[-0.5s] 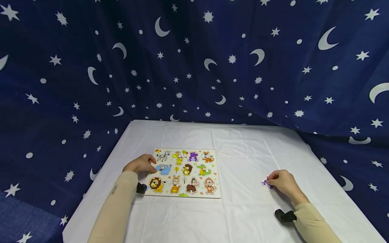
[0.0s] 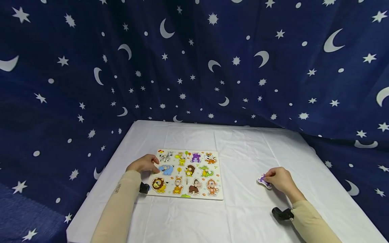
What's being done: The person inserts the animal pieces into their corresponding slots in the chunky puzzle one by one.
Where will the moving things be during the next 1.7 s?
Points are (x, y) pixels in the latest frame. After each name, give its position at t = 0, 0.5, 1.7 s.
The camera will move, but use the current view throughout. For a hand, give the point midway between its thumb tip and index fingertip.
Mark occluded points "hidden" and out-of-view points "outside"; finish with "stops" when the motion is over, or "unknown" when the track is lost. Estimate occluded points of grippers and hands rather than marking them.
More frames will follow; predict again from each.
purple hippo puzzle piece: (264, 181) (241, 171) (195, 159)
right hand: (270, 182) (245, 172) (199, 159)

